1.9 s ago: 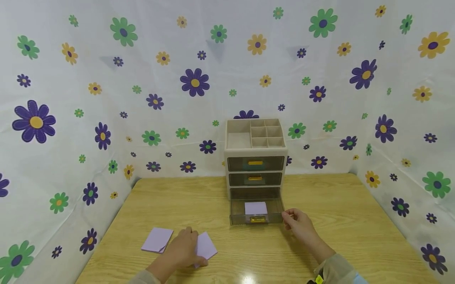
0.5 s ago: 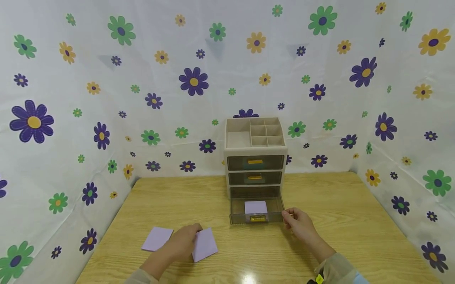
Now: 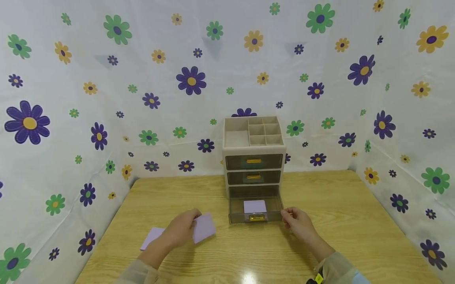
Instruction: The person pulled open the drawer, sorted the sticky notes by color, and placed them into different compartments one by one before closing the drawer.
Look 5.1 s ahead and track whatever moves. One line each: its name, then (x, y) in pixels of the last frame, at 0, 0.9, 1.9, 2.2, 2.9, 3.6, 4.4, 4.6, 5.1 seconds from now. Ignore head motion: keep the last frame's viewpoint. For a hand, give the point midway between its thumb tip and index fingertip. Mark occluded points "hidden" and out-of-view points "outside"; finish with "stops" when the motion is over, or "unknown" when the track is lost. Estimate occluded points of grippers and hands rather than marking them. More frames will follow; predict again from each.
purple sticky note pad: (203, 228) (224, 194) (253, 197) (256, 200) (256, 202) stops
left hand: (194, 215) (214, 184) (241, 186) (244, 189) (245, 192) (245, 194) (243, 195) (240, 191) (203, 184)

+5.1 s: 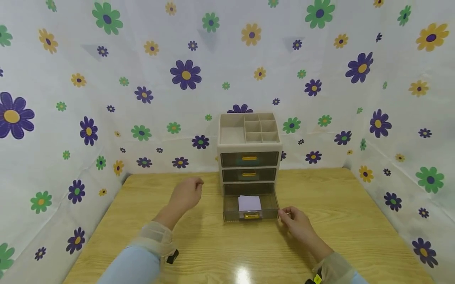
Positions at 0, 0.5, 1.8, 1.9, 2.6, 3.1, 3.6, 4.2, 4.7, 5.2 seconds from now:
purple sticky note pad: (149, 238) (149, 238) (151, 236) (151, 236) (151, 235) (155, 225) (187, 207) (209, 200) (229, 194) (236, 192)
left hand: (197, 182) (156, 203) (148, 233) (148, 233) (143, 225) (148, 212) (175, 196) (197, 187) (215, 182) (222, 180)

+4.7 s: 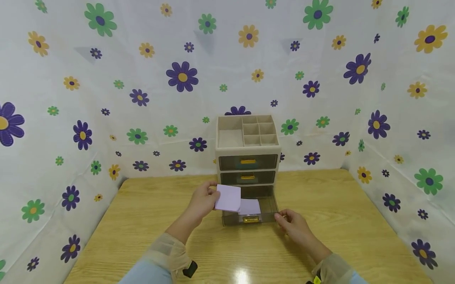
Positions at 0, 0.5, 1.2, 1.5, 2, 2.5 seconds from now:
purple sticky note pad: (227, 198) (235, 195) (245, 198) (248, 199) (249, 203) (250, 205)
left hand: (213, 185) (220, 183) (230, 184) (232, 186) (233, 191) (232, 196)

